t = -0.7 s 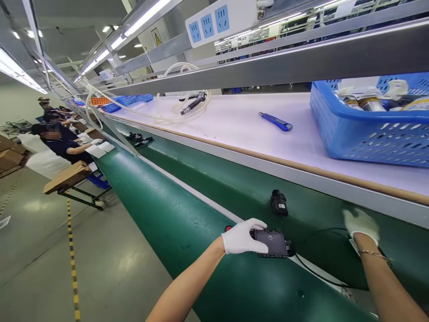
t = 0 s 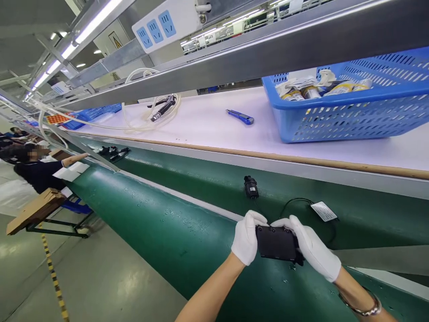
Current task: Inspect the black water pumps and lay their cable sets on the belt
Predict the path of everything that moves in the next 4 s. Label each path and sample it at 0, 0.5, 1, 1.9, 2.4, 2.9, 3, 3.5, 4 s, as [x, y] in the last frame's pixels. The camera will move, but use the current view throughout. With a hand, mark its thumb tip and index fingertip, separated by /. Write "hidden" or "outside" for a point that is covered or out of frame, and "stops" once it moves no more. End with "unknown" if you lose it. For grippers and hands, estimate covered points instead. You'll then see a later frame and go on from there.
black pump cable set with adapter and white-labelled box: [276, 243] [284, 242] [282, 238] [281, 190] [280, 192] [282, 193] [288, 197] stops
left hand: [248, 212]/[267, 224] [244, 209]/[269, 222] [243, 204]/[267, 220] [253, 192]/[251, 185] [243, 214]/[241, 211] [262, 205]/[258, 200] [290, 237]/[288, 235] outside unknown
right hand: [285, 214]/[270, 231] [294, 211]/[276, 228] [295, 204]/[274, 226] [287, 188]/[287, 184] [284, 185]/[287, 181] outside outside outside unknown

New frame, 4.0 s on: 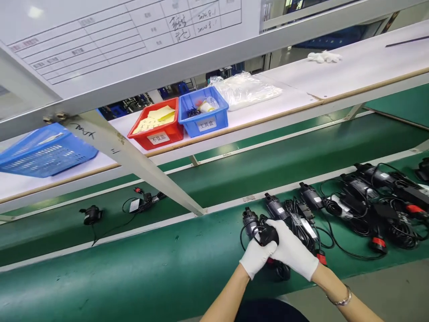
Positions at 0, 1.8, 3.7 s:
black water pump: [258, 229] [241, 242] hidden
coiled black pump cable set with adapter and red plug: [278, 261] [215, 304] [156, 304]
left hand: [277, 242]/[273, 230] [242, 256]/[241, 232] [263, 252]/[265, 236]
right hand: [270, 245]/[267, 222] [239, 247]/[240, 222] unknown

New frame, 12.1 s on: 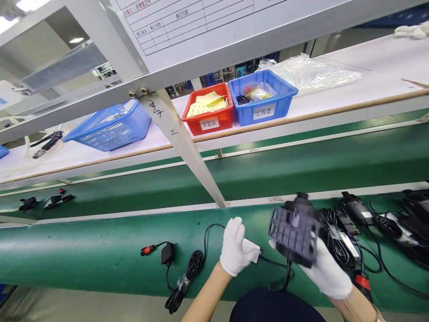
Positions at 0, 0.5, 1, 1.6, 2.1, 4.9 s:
black water pump: hidden [295, 161] [232, 168] stops
coiled black pump cable set with adapter and red plug: [186, 280] [180, 282] [194, 266] [240, 225] [269, 195] [291, 157]
left hand: [258, 254]/[241, 227] [206, 262]/[200, 248] [189, 287]/[186, 269] [249, 220]/[245, 220] [278, 192]/[271, 192] [252, 173]/[263, 172]

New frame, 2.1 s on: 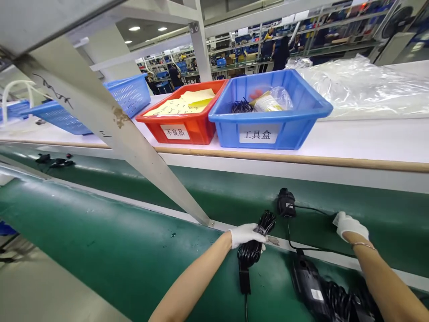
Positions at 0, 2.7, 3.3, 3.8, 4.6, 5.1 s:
coiled black pump cable set with adapter and red plug: [256, 241] [301, 204] [282, 204] [275, 201] [263, 197] [277, 210]
black water pump with cable set: [310, 284] [310, 284] [310, 284] [310, 284] [304, 272] [328, 274]
left hand: [270, 244]/[263, 236] [248, 200]/[262, 203] [231, 240]/[228, 236] unknown
right hand: [324, 209]/[329, 209] [319, 200]/[306, 195] [283, 210]/[281, 205] unknown

